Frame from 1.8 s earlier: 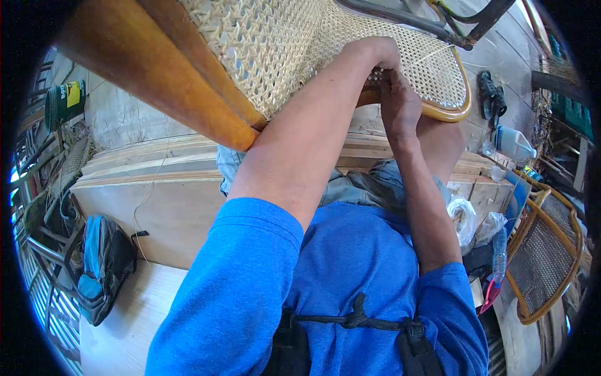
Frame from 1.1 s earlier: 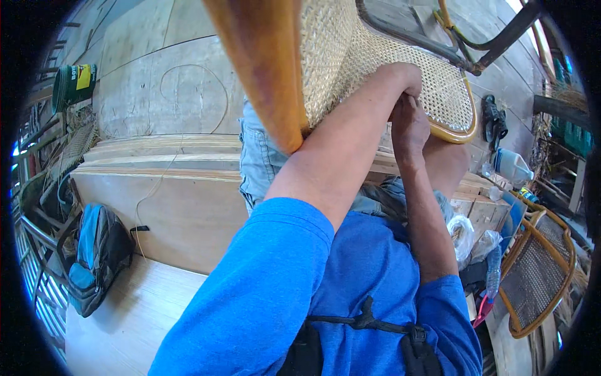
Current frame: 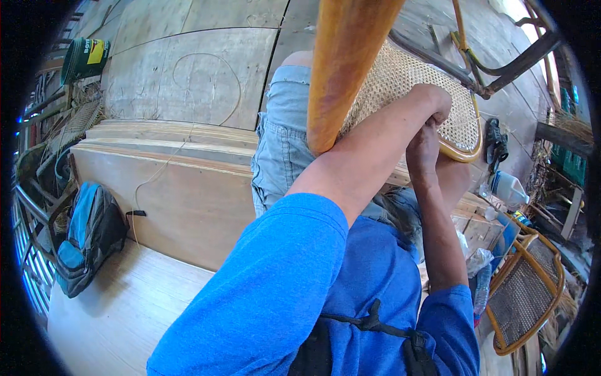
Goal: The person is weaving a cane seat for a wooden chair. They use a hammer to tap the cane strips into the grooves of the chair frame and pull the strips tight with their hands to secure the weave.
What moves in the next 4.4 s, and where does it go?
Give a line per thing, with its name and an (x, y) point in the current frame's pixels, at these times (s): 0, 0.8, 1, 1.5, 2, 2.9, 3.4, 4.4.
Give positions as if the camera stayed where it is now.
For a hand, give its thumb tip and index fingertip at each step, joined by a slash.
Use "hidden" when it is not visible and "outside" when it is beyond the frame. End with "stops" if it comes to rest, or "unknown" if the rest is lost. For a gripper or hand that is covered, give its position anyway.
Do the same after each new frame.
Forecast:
left hand: (434, 124)/(429, 123) (442, 98)/(432, 95) (442, 88)/(429, 101) (402, 199)/(390, 197) (400, 197)/(387, 194) (406, 139)/(406, 134) (396, 123)/(399, 119) (390, 127)/(395, 123)
right hand: (414, 128)/(414, 109) (413, 121)/(411, 117) (414, 124)/(413, 121) (417, 121)/(414, 118) (416, 119)/(412, 117) (421, 140)/(421, 137) (414, 140)/(413, 139) (417, 151)/(416, 148)

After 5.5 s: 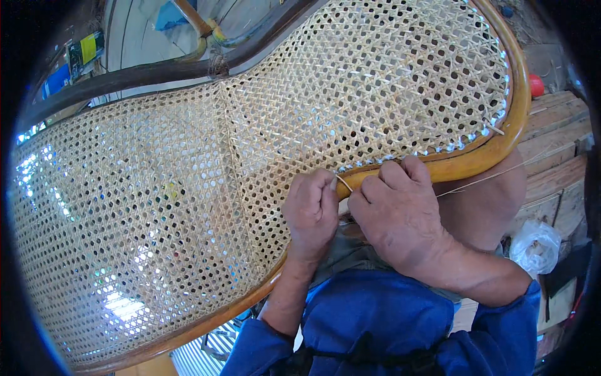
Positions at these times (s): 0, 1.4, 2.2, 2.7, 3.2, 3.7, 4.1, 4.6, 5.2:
dark metal hammer: hidden (508, 259) (382, 195) (380, 210) (379, 199) (509, 275) hidden hidden hidden
left hand: (331, 181)/(331, 180) (292, 189)/(296, 170) (275, 194)/(289, 184) (278, 196)/(288, 186) (292, 175)/(301, 158) (334, 190)/(339, 164) (328, 191)/(353, 171) (285, 184)/(358, 210) (303, 179)/(380, 200)
right hand: (366, 214)/(368, 211) (496, 264)/(503, 259) (392, 241)/(411, 232) (388, 243)/(407, 239) (383, 237)/(405, 230) (494, 283)/(501, 274) (483, 258)/(486, 254) (420, 264)/(419, 255) (397, 197)/(395, 186)

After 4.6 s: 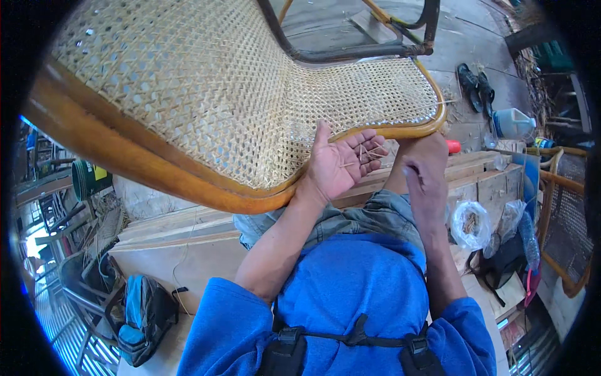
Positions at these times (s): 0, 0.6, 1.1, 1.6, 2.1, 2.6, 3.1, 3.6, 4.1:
left hand: (320, 121)/(375, 132) (331, 124)/(379, 142) (368, 144)/(372, 153) (359, 150)/(359, 152) (362, 154)/(359, 154) (366, 158)/(363, 158) stops
right hand: (410, 170)/(409, 160) (384, 149)/(382, 145) (389, 137)/(387, 134) (372, 140)/(371, 138) (366, 127)/(365, 122) (366, 125)/(363, 121) (364, 123)/(365, 120) stops

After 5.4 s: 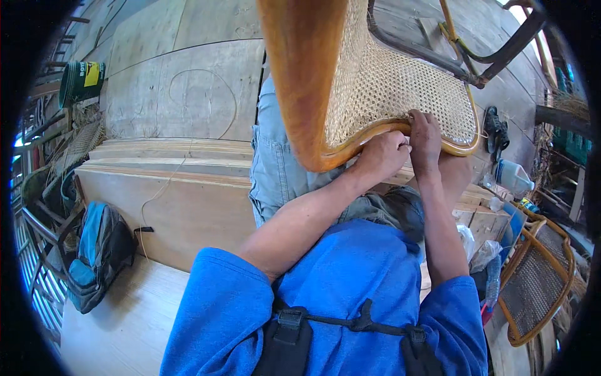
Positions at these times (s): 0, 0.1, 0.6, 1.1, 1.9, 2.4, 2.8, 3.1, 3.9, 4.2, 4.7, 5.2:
dark metal hammer: hidden hidden hidden hidden (422, 254) (433, 182) (420, 164) (428, 156) (415, 165) (447, 207) hidden hidden
left hand: (409, 148)/(402, 145) (410, 150)/(402, 147) (408, 150)/(401, 145) (406, 147)/(400, 143) (396, 146)/(390, 146) (400, 153)/(394, 154) (406, 154)/(398, 155) (403, 153)/(397, 154) (402, 151)/(395, 153) (392, 140)/(394, 149) (386, 132)/(391, 137) (390, 151)/(399, 153)
right hand: (414, 120)/(412, 112) (413, 120)/(412, 113) (412, 121)/(411, 120) (425, 122)/(421, 112) (415, 262)/(422, 252) (427, 192)/(425, 196) (419, 168)/(418, 181) (426, 165)/(422, 178) (414, 167)/(413, 180) (444, 215)/(438, 217) (385, 274)/(388, 271) (402, 181)/(402, 169)

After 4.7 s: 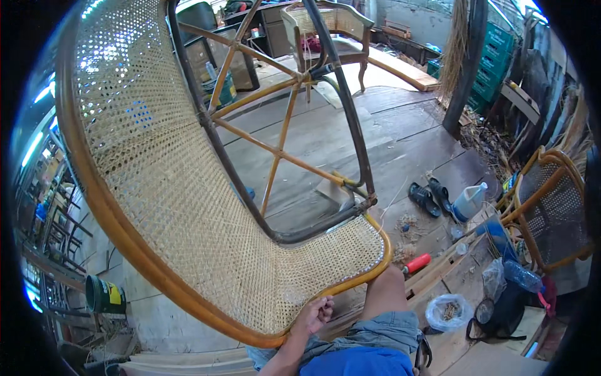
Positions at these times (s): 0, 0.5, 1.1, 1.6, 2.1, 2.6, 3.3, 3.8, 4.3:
left hand: (324, 299)/(330, 298) (335, 307)/(343, 303) (333, 301)/(347, 301) (336, 299)/(352, 300) (350, 305)/(352, 310) (350, 307)/(352, 310) (343, 303)/(343, 303) stops
right hand: (416, 373)/(420, 369) (347, 320)/(344, 313) (358, 309)/(353, 305) (356, 304)/(356, 301) (361, 300)/(358, 299) (360, 300)/(358, 300) (345, 277)/(344, 274) (341, 280)/(339, 278) (338, 279)/(338, 278)

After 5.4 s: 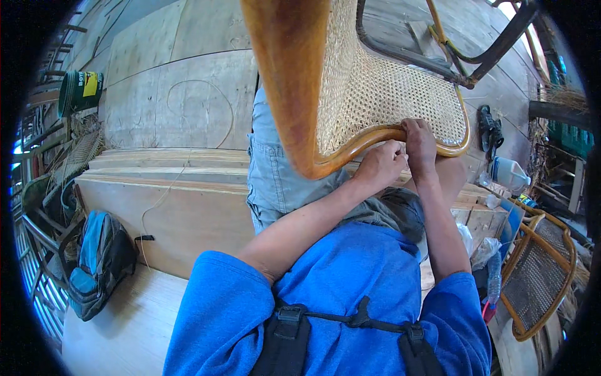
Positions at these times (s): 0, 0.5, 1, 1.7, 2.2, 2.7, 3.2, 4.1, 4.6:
left hand: (403, 157)/(399, 157) (400, 152)/(394, 151) (395, 149)/(388, 150) (369, 117)/(405, 138) (389, 125)/(412, 147) (410, 155)/(410, 167) (411, 153)/(409, 155) (404, 162)/(396, 162) (405, 161)/(397, 162)
right hand: (408, 129)/(406, 123) (407, 124)/(405, 124) (404, 118)/(402, 121) (413, 161)/(413, 150) (416, 154)/(416, 151) (424, 153)/(422, 149) (419, 154)/(414, 154) (412, 130)/(411, 124) (410, 125)/(412, 119)

